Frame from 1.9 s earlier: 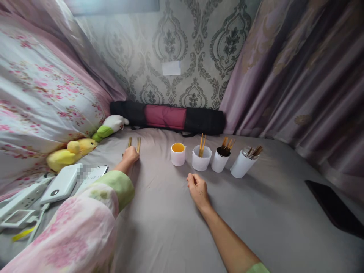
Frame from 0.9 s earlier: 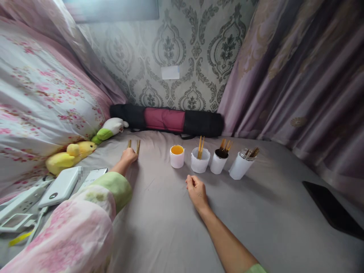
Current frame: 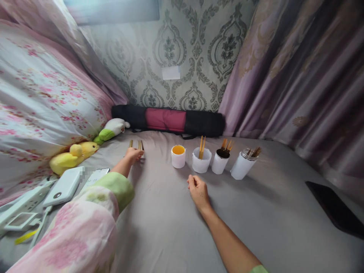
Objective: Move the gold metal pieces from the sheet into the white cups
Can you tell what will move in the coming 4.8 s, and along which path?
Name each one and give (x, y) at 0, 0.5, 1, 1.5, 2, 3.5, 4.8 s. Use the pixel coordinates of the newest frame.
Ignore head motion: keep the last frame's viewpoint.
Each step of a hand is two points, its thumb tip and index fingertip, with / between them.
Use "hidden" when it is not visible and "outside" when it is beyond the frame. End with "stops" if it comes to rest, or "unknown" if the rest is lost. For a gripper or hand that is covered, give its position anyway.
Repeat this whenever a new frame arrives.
gold metal spoon: (142, 149) (144, 149) (145, 151) (148, 154) (155, 158) (164, 157) (185, 175)
left hand: (144, 153)/(144, 152) (148, 153)/(147, 152) (148, 154)/(149, 153) (154, 158)/(153, 156) (161, 163)/(162, 161) (173, 175)/(175, 170) (179, 183)/(185, 176)

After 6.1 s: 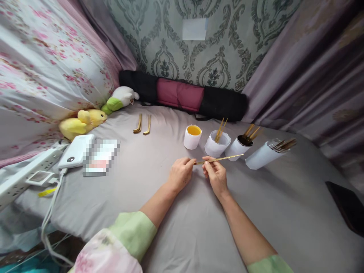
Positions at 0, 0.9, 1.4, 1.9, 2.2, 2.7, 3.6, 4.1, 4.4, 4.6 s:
left hand: (192, 166)/(197, 161) (195, 168)/(201, 165) (200, 173)/(205, 168) (203, 172)/(206, 169) (205, 177)/(208, 170) (206, 180)/(209, 173) (207, 183)/(209, 176) stops
right hand: (206, 162)/(204, 159) (208, 162)/(206, 160) (210, 161)/(207, 158) (212, 160)/(208, 158) (213, 161)/(209, 160) (211, 161)/(208, 163) (223, 148)/(217, 149) (229, 142)/(223, 143) (231, 138)/(226, 141) (232, 136)/(227, 140)

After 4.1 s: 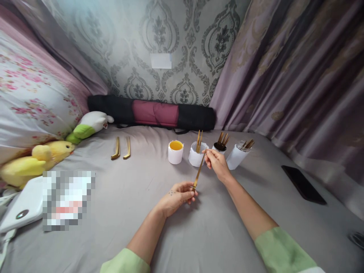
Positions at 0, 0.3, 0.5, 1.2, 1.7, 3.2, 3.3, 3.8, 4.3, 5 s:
gold metal spoon: (200, 169) (200, 169) (200, 169) (201, 169) (211, 155) (208, 141) (208, 141) (206, 142) (203, 143) (203, 143)
left hand: (197, 194)/(197, 186) (196, 194)/(197, 187) (196, 194)/(197, 186) (193, 189)/(195, 185) (185, 180)/(187, 179) (182, 178)/(184, 176) stops
right hand: (207, 151)/(203, 153) (208, 148)/(205, 151) (208, 145)/(205, 150) (211, 145)/(210, 150) (225, 133)/(224, 137) (218, 123)/(214, 126) (216, 124)/(213, 127) (210, 128)/(207, 131) (207, 131)/(204, 135) (206, 132)/(204, 135)

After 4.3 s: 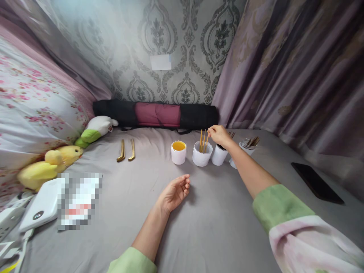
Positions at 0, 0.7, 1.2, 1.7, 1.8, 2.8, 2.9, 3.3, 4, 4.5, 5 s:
right hand: (210, 130)/(207, 134) (209, 131)/(207, 135) (207, 131)/(204, 134) (208, 130)/(205, 133) (208, 130)/(204, 133) (206, 131)/(203, 134) (206, 131)/(203, 135) (207, 132)/(203, 134) (212, 127)/(208, 129) (215, 125)/(212, 129) (219, 126)/(216, 132)

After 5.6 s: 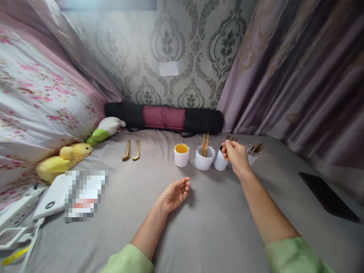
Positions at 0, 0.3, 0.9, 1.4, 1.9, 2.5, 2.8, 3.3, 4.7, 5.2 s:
left hand: (186, 180)/(188, 179) (186, 180)/(188, 179) (185, 180)/(188, 180) (183, 177)/(184, 176) (172, 169)/(172, 167) (153, 158)/(152, 158) (147, 157)/(146, 157) unknown
right hand: (226, 140)/(223, 145) (214, 153)/(212, 159) (194, 170)/(193, 176) (194, 173)/(192, 178) stops

